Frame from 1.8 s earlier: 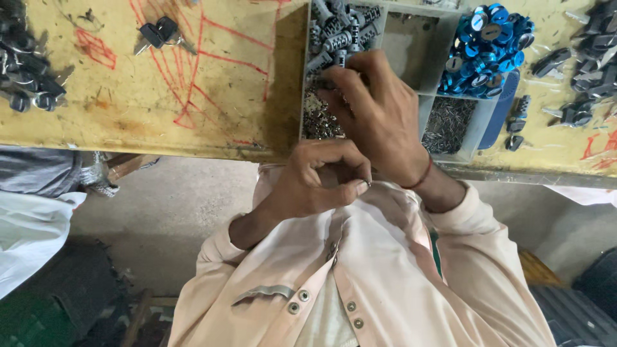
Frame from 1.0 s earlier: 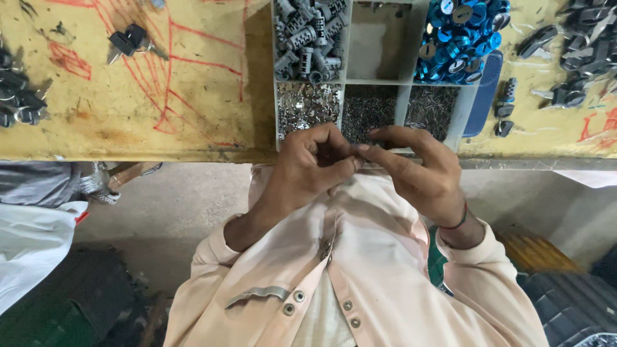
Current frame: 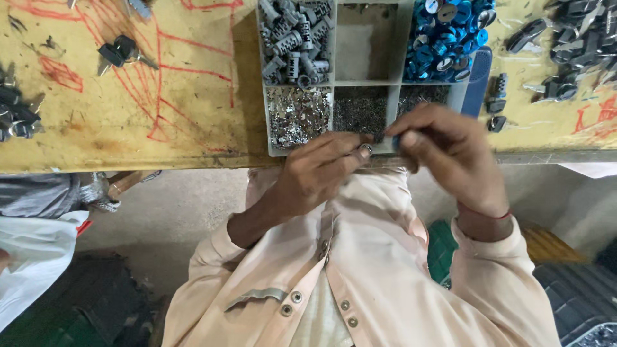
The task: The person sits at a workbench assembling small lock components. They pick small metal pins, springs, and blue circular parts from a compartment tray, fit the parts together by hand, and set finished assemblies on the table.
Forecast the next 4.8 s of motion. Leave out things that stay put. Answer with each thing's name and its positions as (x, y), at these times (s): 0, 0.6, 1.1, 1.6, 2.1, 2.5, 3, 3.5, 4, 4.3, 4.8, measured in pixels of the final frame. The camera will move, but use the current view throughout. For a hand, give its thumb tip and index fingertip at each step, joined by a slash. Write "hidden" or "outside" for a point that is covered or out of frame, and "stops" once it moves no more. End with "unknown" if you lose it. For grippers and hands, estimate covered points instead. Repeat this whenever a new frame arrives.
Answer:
gray lock cylinder: (361, 150) (363, 173) (362, 156) (355, 152) (350, 148) hidden hidden hidden hidden hidden hidden
blue round cap: (396, 143) (367, 176) (370, 158) (362, 153) (356, 149) hidden hidden hidden hidden hidden hidden
pair of black keys with lock cylinder: (496, 107) (496, 107) (503, 109) (356, 141) (339, 122) hidden hidden hidden hidden hidden hidden
small metal shutter piece: hidden hidden hidden hidden hidden hidden hidden (336, 141) (367, 136) (367, 138) (361, 139)
left hand: (355, 167)/(364, 155) (368, 187)/(378, 160) (366, 164)/(374, 142) (345, 151)/(353, 142) (351, 158)/(352, 143) (319, 149)/(313, 144) (304, 144)/(299, 137) (328, 146)/(328, 136) (359, 142)/(362, 128) (357, 146)/(361, 130) (353, 145)/(356, 132)
right hand: (406, 134)/(400, 125) (369, 176)/(381, 141) (490, 129)/(514, 121) (366, 161)/(399, 149) (342, 178)/(360, 131) (388, 124)/(429, 56) (352, 134)/(363, 127) (369, 127)/(373, 120) (380, 133)/(371, 138) (376, 133)/(368, 139) (375, 132)/(366, 136)

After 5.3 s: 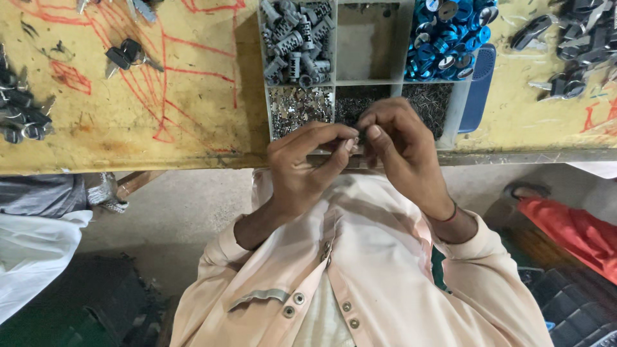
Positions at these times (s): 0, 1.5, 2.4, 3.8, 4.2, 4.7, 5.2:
small metal shutter piece: (356, 140) (367, 155) (366, 155) (369, 154) (366, 151) (365, 157) (351, 164)
left hand: (347, 143)/(349, 131) (361, 158)/(358, 146) (360, 158)/(359, 148) (361, 158)/(364, 149) (359, 157)/(361, 148) (359, 160)/(361, 150) (352, 171)/(353, 162)
right hand: (374, 130)/(366, 130) (373, 153)/(377, 131) (433, 123)/(436, 122) (387, 152)/(384, 149) (382, 151)/(381, 146) (382, 155)/(382, 149) (363, 166)/(363, 158)

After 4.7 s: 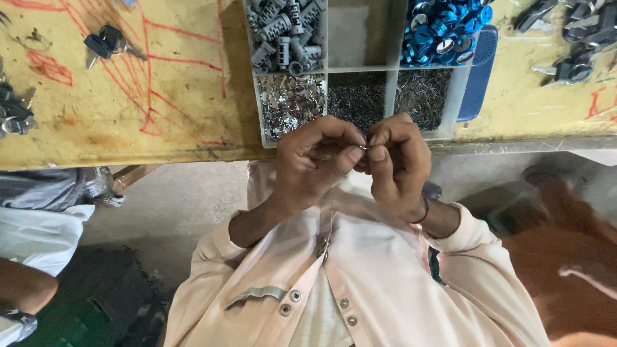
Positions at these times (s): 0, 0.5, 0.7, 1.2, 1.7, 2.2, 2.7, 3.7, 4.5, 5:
gray lock cylinder: hidden hidden hidden hidden (381, 135) (364, 143) (370, 135) (366, 155) (361, 153) (353, 146)
blue round cap: hidden hidden hidden hidden hidden hidden hidden (436, 46) (367, 153) (362, 147)
small metal shutter piece: (362, 147) (347, 156) (348, 167) (354, 172) (357, 160) hidden hidden hidden hidden hidden
left hand: (355, 151)/(356, 141) (348, 163)/(349, 153) (342, 171)/(345, 164) (346, 175)/(348, 168) (351, 162)/(355, 155) (358, 149)/(357, 144) (370, 148)/(367, 123) (364, 159)/(368, 152) (361, 167)/(365, 153) (361, 153)/(364, 135)
right hand: (378, 145)/(379, 140) (359, 158)/(359, 149) (358, 143)/(359, 120) (314, 40)/(283, 21) (374, 144)/(375, 115) (389, 150)/(364, 130) (373, 141)/(378, 110) (429, 50)/(441, 42) (386, 154)/(392, 122) (505, 59)/(516, 40)

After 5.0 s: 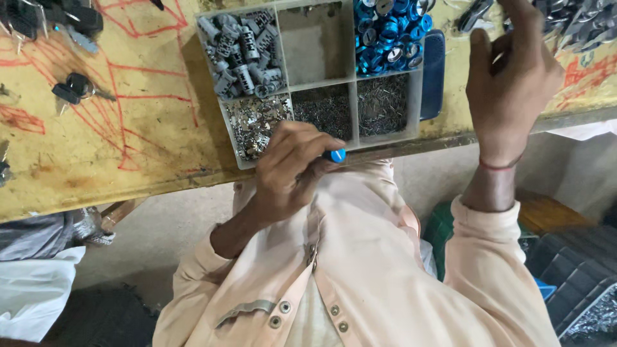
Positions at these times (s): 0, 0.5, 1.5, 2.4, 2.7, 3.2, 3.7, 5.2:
gray lock cylinder: (330, 155) (325, 147) (344, 161) (468, 47) stops
blue round cap: (338, 155) (334, 148) (355, 159) (472, 59) stops
pair of black keys on ring: (475, 15) (496, 53) (364, 159) (481, 73) stops
small metal shutter piece: hidden hidden hidden hidden hidden (306, 141) (313, 144) (336, 152)
left hand: (338, 161)/(337, 145) (333, 152)/(331, 136) (356, 170)/(358, 146) (275, 142)/(272, 138) (272, 142)/(269, 133) (299, 143)/(300, 132) (306, 150)/(307, 136) (334, 158)/(333, 149)
right hand: (461, 56)/(467, 38) (483, 57)/(501, 44) (382, 155)/(356, 123) (325, 136)/(328, 125) (331, 133)/(333, 126) (326, 134)/(325, 123) (342, 130)/(341, 120) (372, 128)/(377, 120)

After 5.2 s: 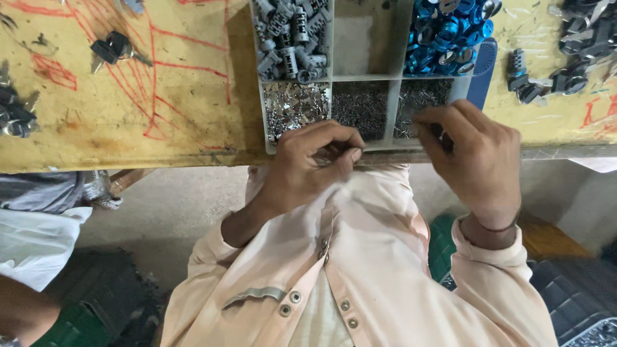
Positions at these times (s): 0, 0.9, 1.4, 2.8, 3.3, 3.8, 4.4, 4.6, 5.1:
gray lock cylinder: hidden hidden hidden (304, 72) (371, 162) (363, 154) (361, 155) (360, 152) (373, 149)
blue round cap: hidden hidden hidden hidden hidden hidden hidden (450, 65) (398, 151)
small metal shutter piece: (362, 149) (367, 148) (369, 153) (349, 182) (360, 163) (357, 153) hidden hidden hidden
left hand: (358, 155)/(358, 145) (361, 153)/(361, 145) (359, 155)/(363, 146) (339, 182)/(341, 176) (354, 167)/(353, 163) (356, 164)/(351, 160) (359, 161)/(359, 148) (353, 159)/(354, 150) (360, 169)/(366, 160)
right hand: (400, 130)/(407, 122) (409, 132)/(414, 124) (380, 154)/(383, 150) (312, 83)/(305, 60) (363, 165)/(374, 144) (381, 154)/(365, 144) (387, 152)/(390, 129) (446, 74)/(453, 64) (414, 140)/(408, 129)

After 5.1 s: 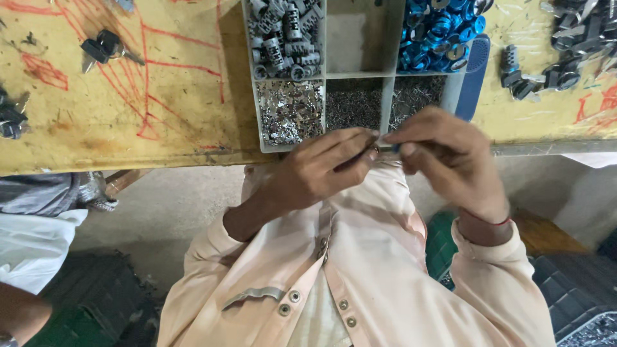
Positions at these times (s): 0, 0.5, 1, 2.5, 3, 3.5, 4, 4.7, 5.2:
gray lock cylinder: (510, 56) (510, 56) (510, 56) (359, 111) (335, 107) hidden hidden hidden hidden
blue round cap: (511, 68) (511, 68) (511, 68) (367, 114) (342, 112) hidden hidden hidden hidden
pair of black keys on ring: (519, 85) (519, 85) (528, 86) (375, 134) (351, 135) hidden hidden hidden hidden
gray lock cylinder: (368, 147) (362, 158) (357, 149) (352, 152) (353, 150) hidden hidden hidden hidden
blue round cap: (393, 148) (367, 159) (365, 149) (361, 153) (361, 149) hidden hidden hidden hidden
left hand: (355, 167)/(362, 158) (359, 165)/(368, 141) (362, 150)/(360, 134) (351, 155)/(352, 134) (356, 160)/(353, 138) (306, 120)/(297, 115) (305, 115)/(296, 109) (332, 115)/(332, 107) (312, 120)/(301, 117)
right hand: (409, 137)/(403, 126) (365, 158)/(377, 127) (525, 105)/(549, 95) (382, 153)/(393, 129) (349, 171)/(363, 125) (381, 92)/(385, 73) (350, 102)/(357, 93) (375, 94)/(376, 91) (365, 112)/(364, 101)

